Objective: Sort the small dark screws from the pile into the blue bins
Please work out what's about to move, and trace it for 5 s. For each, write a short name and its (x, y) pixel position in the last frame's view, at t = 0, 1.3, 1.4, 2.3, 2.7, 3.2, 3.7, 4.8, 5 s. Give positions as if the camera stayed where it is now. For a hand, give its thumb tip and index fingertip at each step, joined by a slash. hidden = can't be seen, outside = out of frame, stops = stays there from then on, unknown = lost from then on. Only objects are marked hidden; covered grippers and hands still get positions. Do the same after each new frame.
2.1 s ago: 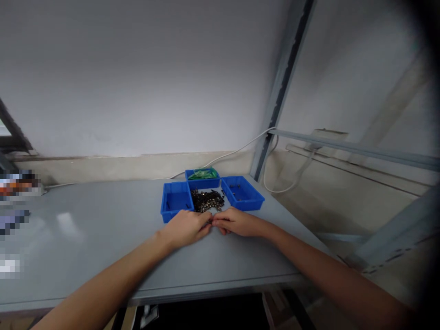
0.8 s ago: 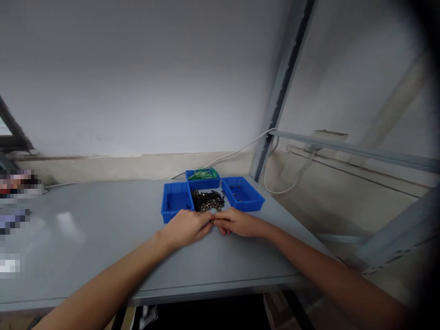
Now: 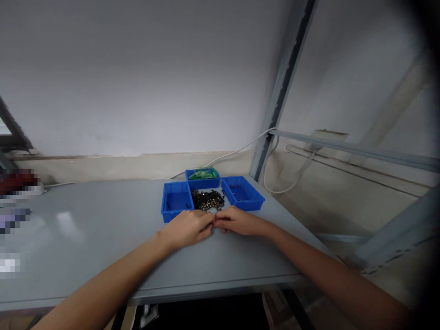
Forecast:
right hand: (214, 225)/(221, 234) (216, 227)/(223, 234) (217, 227)/(222, 234) (216, 223)/(216, 228) (218, 225)/(220, 232) (213, 223)/(216, 230) (214, 225)/(215, 233) (216, 224)/(212, 225) (215, 224)/(213, 227)

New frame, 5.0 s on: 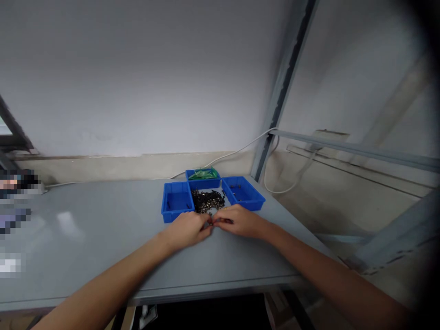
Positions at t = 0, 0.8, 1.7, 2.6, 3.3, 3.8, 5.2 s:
left hand: (210, 228)/(209, 228) (211, 224)/(208, 226) (214, 224)/(209, 225) (211, 225)/(208, 227) (209, 232)/(205, 234) (207, 232)/(201, 236) (209, 226)/(208, 230)
right hand: (216, 224)/(214, 227) (214, 224)/(217, 228) (215, 225)/(221, 231) (215, 223)/(216, 226) (233, 193)/(236, 197) (229, 194)/(225, 196) (211, 226)/(213, 230)

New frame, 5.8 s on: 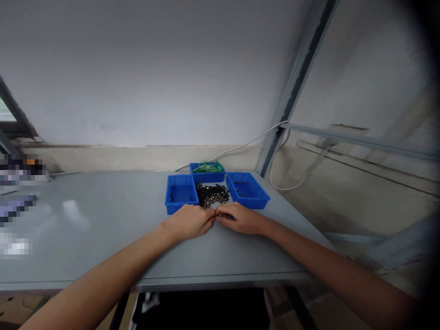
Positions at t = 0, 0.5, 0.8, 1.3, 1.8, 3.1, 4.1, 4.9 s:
left hand: (212, 219)/(211, 221) (218, 230)/(216, 228) (211, 226)/(210, 226) stops
right hand: (216, 219)/(219, 224) (224, 229)/(219, 235) (218, 223)/(219, 226) (214, 225)/(218, 226) (215, 225)/(215, 227) (217, 225)/(216, 227) (216, 225)/(219, 229) (215, 223)/(215, 228)

